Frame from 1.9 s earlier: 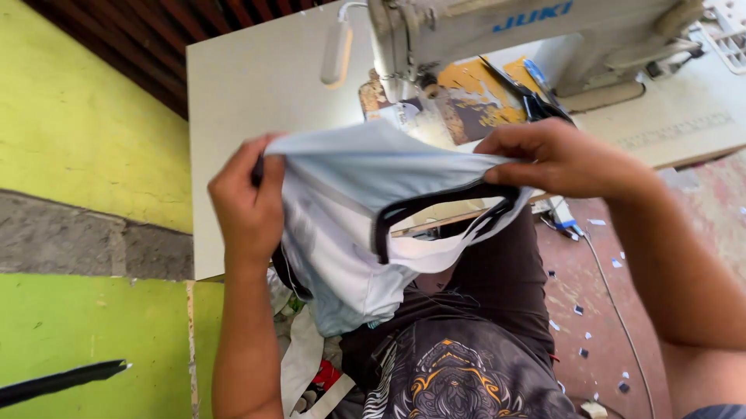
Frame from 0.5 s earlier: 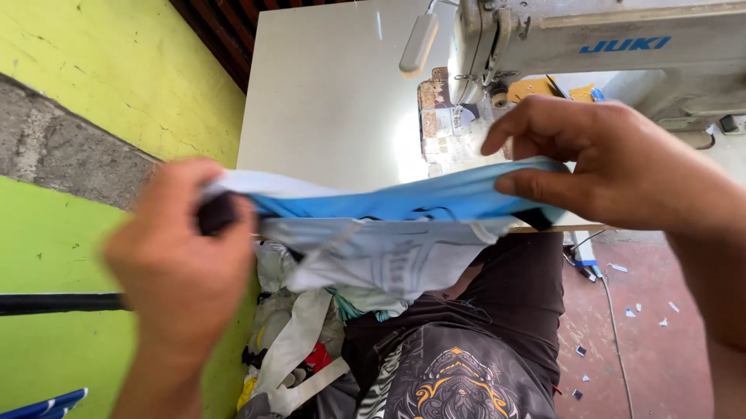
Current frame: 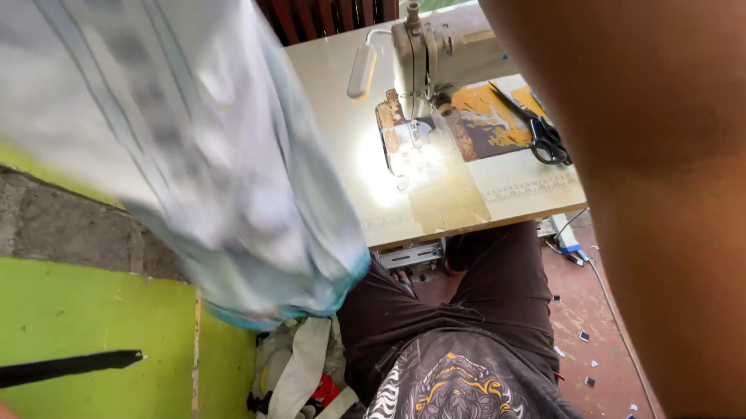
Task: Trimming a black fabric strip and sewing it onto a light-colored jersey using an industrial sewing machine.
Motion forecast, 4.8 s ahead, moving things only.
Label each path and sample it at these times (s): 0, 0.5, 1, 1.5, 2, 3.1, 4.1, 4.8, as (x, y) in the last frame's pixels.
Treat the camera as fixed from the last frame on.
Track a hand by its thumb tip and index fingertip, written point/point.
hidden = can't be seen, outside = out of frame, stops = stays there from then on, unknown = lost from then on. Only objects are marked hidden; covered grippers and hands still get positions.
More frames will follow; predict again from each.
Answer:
white and light blue jersey: (278, 175) (230, 123) (310, 156) (248, 191) (331, 201) (329, 192) (327, 189) (324, 177)
black fabric strip: (135, 278) (108, 299) (271, 305) (85, 242) (337, 118) (334, 104) (338, 187) (332, 188)

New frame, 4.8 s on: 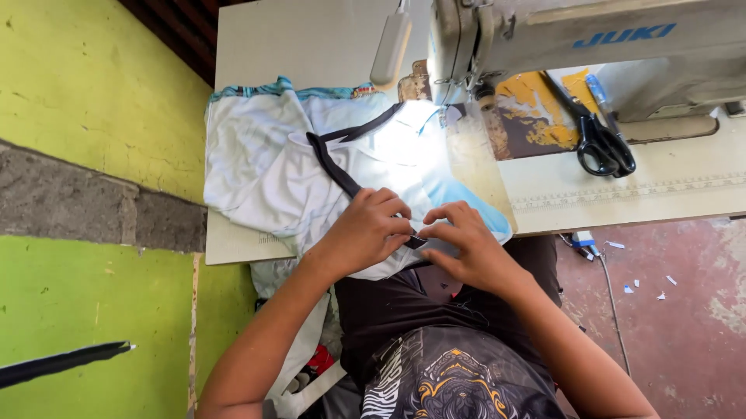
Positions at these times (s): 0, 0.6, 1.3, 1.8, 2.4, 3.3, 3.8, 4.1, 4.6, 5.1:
black fabric strip: (350, 186) (445, 291) (343, 246) (354, 247) (383, 222) (390, 219) stops
left hand: (407, 237)/(405, 236) (392, 289)/(374, 287) (421, 220)/(410, 210) (427, 202)/(419, 197) (442, 178)/(443, 168) stops
right hand: (427, 251)/(421, 238) (513, 300)/(519, 303) (409, 214)/(408, 219) (434, 203)/(434, 207) (474, 197)/(468, 191) (474, 207)/(462, 196) (473, 206)/(462, 196) (473, 207)/(461, 195) (473, 191)/(462, 186) (475, 194)/(462, 189)

